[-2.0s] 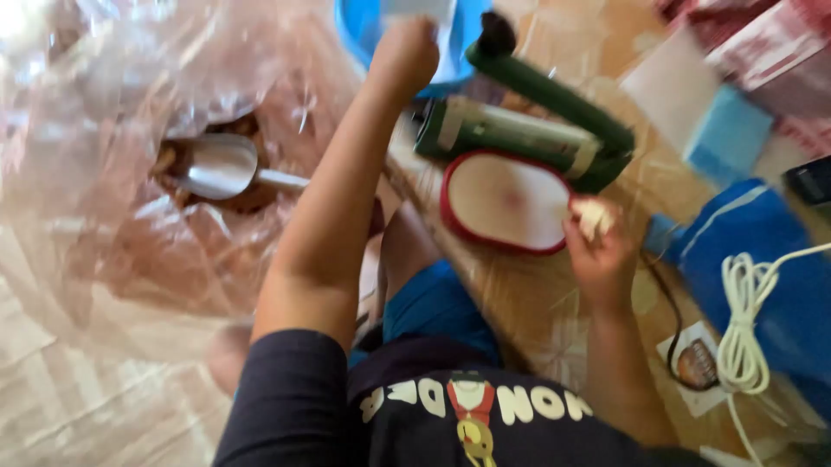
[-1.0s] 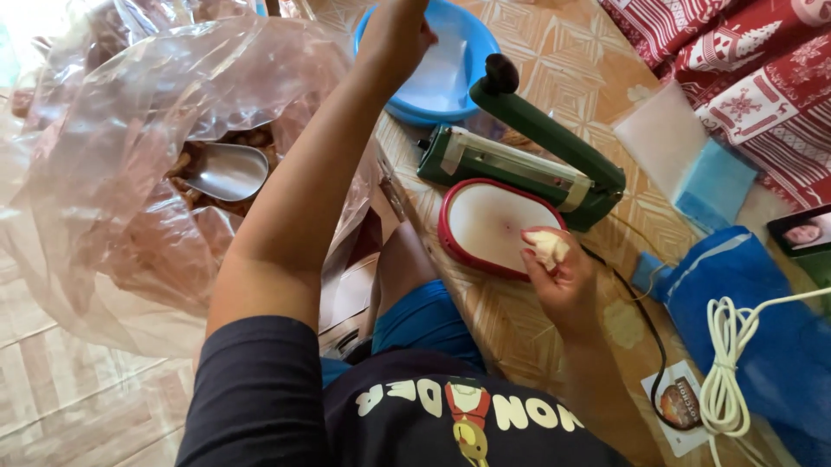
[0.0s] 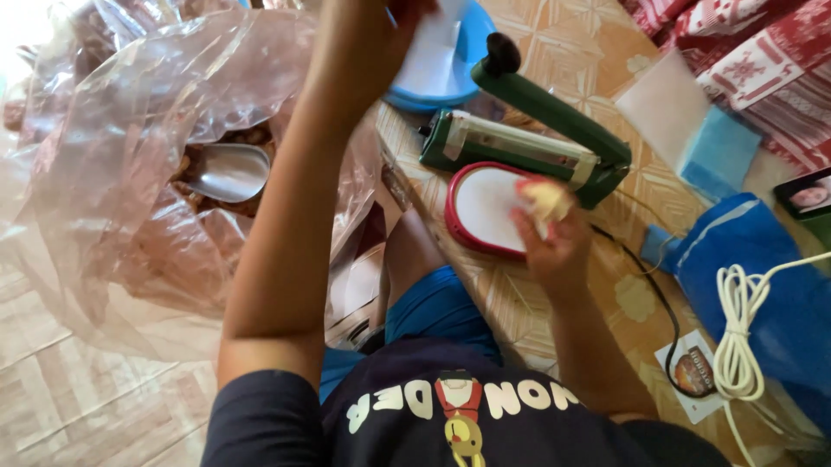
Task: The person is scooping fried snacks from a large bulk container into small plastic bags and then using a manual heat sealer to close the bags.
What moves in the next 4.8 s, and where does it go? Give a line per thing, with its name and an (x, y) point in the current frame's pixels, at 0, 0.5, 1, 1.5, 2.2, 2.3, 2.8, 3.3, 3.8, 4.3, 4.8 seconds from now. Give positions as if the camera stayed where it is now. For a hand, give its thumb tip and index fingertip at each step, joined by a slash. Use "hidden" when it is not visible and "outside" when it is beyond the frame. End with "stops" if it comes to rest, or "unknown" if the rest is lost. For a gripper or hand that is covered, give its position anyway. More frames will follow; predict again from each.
metal scoop: (231, 171) (231, 171) (223, 176) (223, 130) (209, 200) (222, 206) (207, 201) (225, 188) (305, 155) (258, 169) (255, 141)
small clear plastic bag: (428, 39) (387, 255) (244, 360) (199, 387) (144, 371) (172, 334) (200, 261) (141, 254) (251, 199) (237, 201) (223, 197)
left hand: (431, 4)/(418, 12) (368, 269)/(373, 241) (214, 377)/(192, 361) (170, 403)/(198, 372) (111, 393)/(96, 360) (123, 356)/(132, 308) (208, 256)/(211, 261) (122, 264)/(130, 229) (252, 210)/(244, 187) (237, 203)/(226, 189) (208, 197)/(220, 186)
right hand: (513, 210)/(530, 189) (411, 227)/(423, 184) (284, 189)/(284, 187) (262, 135)/(262, 139) (252, 195)/(254, 201) (263, 210)/(262, 196) (261, 202)/(256, 189) (295, 204)/(283, 178) (386, 152)/(412, 131) (326, 155)/(318, 141) (331, 142)/(325, 130)

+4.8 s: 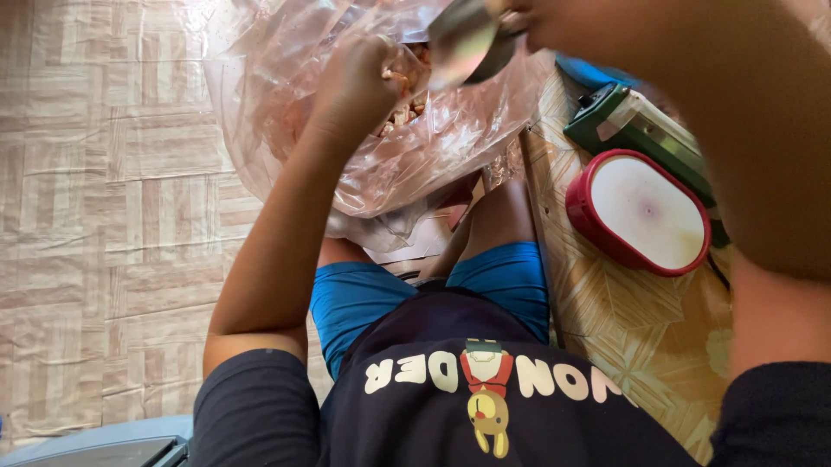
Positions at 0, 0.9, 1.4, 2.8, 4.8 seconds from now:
metal scoop: (470, 43) (413, 89) stops
small clear plastic bag: (405, 88) (520, 111) (667, 153) (733, 192) (604, 168)
left hand: (394, 83)/(407, 77) (512, 72)/(518, 37) (647, 183)/(654, 129) (732, 161)/(781, 135) (595, 92)/(599, 76)
right hand: (531, 71)/(527, 58) (556, 88)/(569, 81) (738, 189)/(720, 161) (752, 171)/(780, 161) (665, 71)/(670, 72)

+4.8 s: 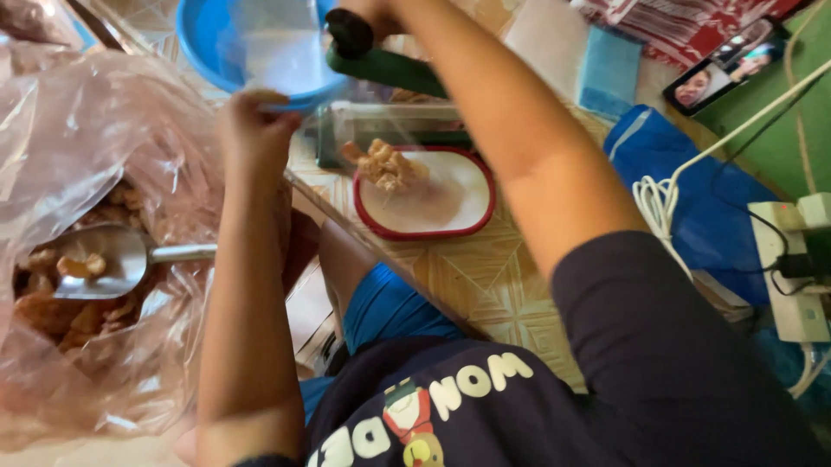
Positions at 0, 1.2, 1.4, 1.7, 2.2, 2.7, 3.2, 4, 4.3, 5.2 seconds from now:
green heat sealer with lever: (396, 110) (398, 121) (398, 125) (405, 107) (413, 108) (415, 102) (422, 107) (392, 129) stops
small clear plastic bag: (379, 156) (406, 169) (408, 174) (401, 169) (400, 167) (398, 144) (432, 164) (296, 326) hidden hidden
left hand: (302, 116)/(292, 100) (362, 85)/(373, 73) (372, 50)/(351, 45) (374, 14)/(349, 25) (367, 2)/(347, 19) outside/(347, 6) (369, 64)/(381, 55) outside/(10, 268) (248, 75)/(249, 59) (267, 49)/(282, 34)
right hand: (357, 45)/(361, 45) (416, 84)/(421, 85) (416, 88)/(418, 90) (421, 65)/(433, 69) (412, 161)/(412, 121) (389, 164)/(397, 126) (432, 212)/(451, 156) (317, 328)/(306, 333) (380, 180)/(404, 169) (382, 229)/(366, 193)

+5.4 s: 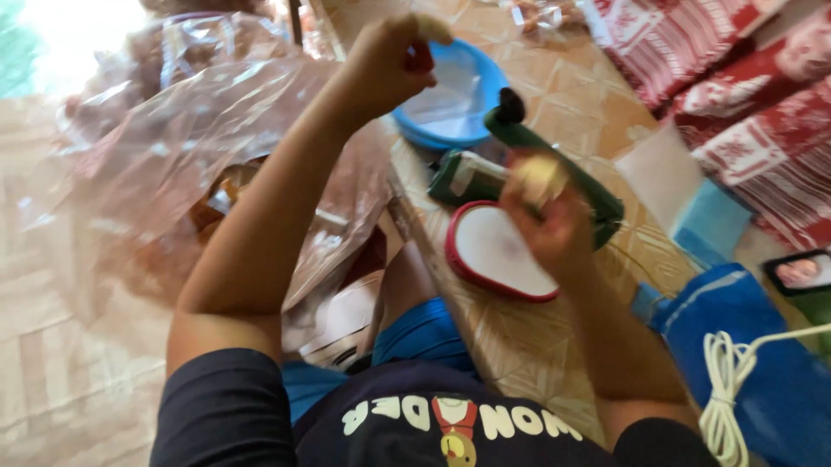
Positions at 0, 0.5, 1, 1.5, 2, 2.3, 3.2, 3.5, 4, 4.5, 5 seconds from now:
metal scoop: (234, 192) (234, 192) (276, 171) (239, 195) (247, 203) (258, 189) (329, 154) (316, 137) (315, 124) (335, 118) (256, 177)
small clear plastic bag: (439, 84) (104, 192) outside (74, 301) (51, 309) (64, 295) (271, 209) (267, 194) (279, 181) (240, 179) (198, 173)
left hand: (427, 83)/(443, 46) (81, 169)/(18, 185) outside outside/(49, 262) outside (11, 284)/(13, 236) (271, 198)/(278, 182) (278, 183)/(275, 165) (301, 170)/(274, 169) (230, 176)/(236, 170) (151, 125)/(171, 108)
right hand: (504, 198)/(512, 170) (293, 196)/(314, 191) (324, 161)/(314, 164) (276, 178)/(285, 191) (291, 212)/(288, 210) (307, 209)/(303, 197) (387, 168)/(387, 155) (373, 143)/(376, 123) (354, 131)/(330, 105) (387, 126)/(378, 112) (283, 184)/(280, 160)

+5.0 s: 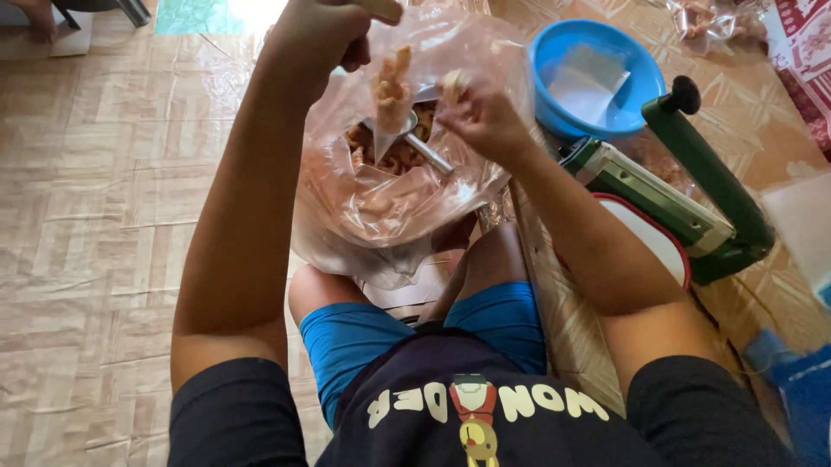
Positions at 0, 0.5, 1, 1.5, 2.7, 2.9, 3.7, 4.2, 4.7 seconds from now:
small clear plastic bag: (391, 88) (584, 156) (683, 213) (713, 213) (697, 239) (684, 233) (608, 164) (635, 219) (618, 226)
left hand: (374, 37)/(390, 27) (582, 96)/(607, 60) (667, 244)/(671, 176) (681, 220)/(690, 183) (729, 213)/(739, 191) (697, 178)/(701, 163) (560, 114)/(565, 96) (633, 150)/(633, 134) (630, 149)/(639, 153)
right hand: (438, 122)/(442, 100) (613, 149)/(649, 118) (648, 262)/(662, 238) (715, 246)/(730, 223) (722, 223)/(742, 219) (743, 211)/(757, 214) (631, 99)/(625, 91) (697, 173)/(686, 168) (672, 181)/(674, 179)

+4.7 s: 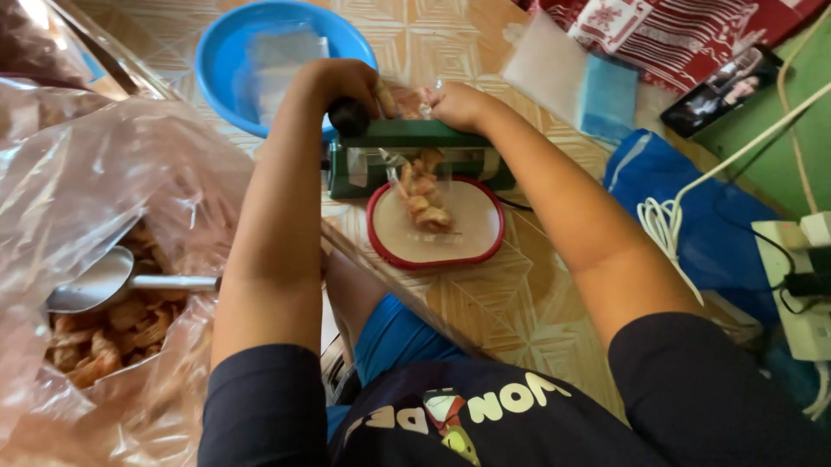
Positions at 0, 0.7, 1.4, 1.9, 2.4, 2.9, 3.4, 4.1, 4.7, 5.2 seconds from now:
green heat sealer with lever: (422, 145) (429, 141) (437, 136) (438, 134) (431, 132) stops
small clear plastic bag: (422, 188) (425, 185) (423, 182) (420, 175) (426, 175) (346, 247) (473, 37) hidden hidden hidden
small clear plastic bag: hidden hidden hidden hidden hidden hidden hidden (305, 79) (313, 131) (249, 356)
left hand: (376, 120)/(388, 115) (404, 58)/(375, 68) (389, 44)/(373, 35) (388, 39)/(370, 21) (381, 68)/(378, 30) (267, 227)/(243, 188) (274, 92)/(276, 73) (328, 124)/(329, 116) (297, 133)/(283, 108) (216, 390)/(186, 362)
right hand: (432, 119)/(434, 115) (416, 106)/(434, 116) (430, 185)/(429, 152) (422, 181)/(423, 148) (424, 220)/(436, 164) (378, 298)/(345, 254) outside (442, 194)/(437, 178) (421, 196)/(422, 163) (270, 322)/(251, 308)

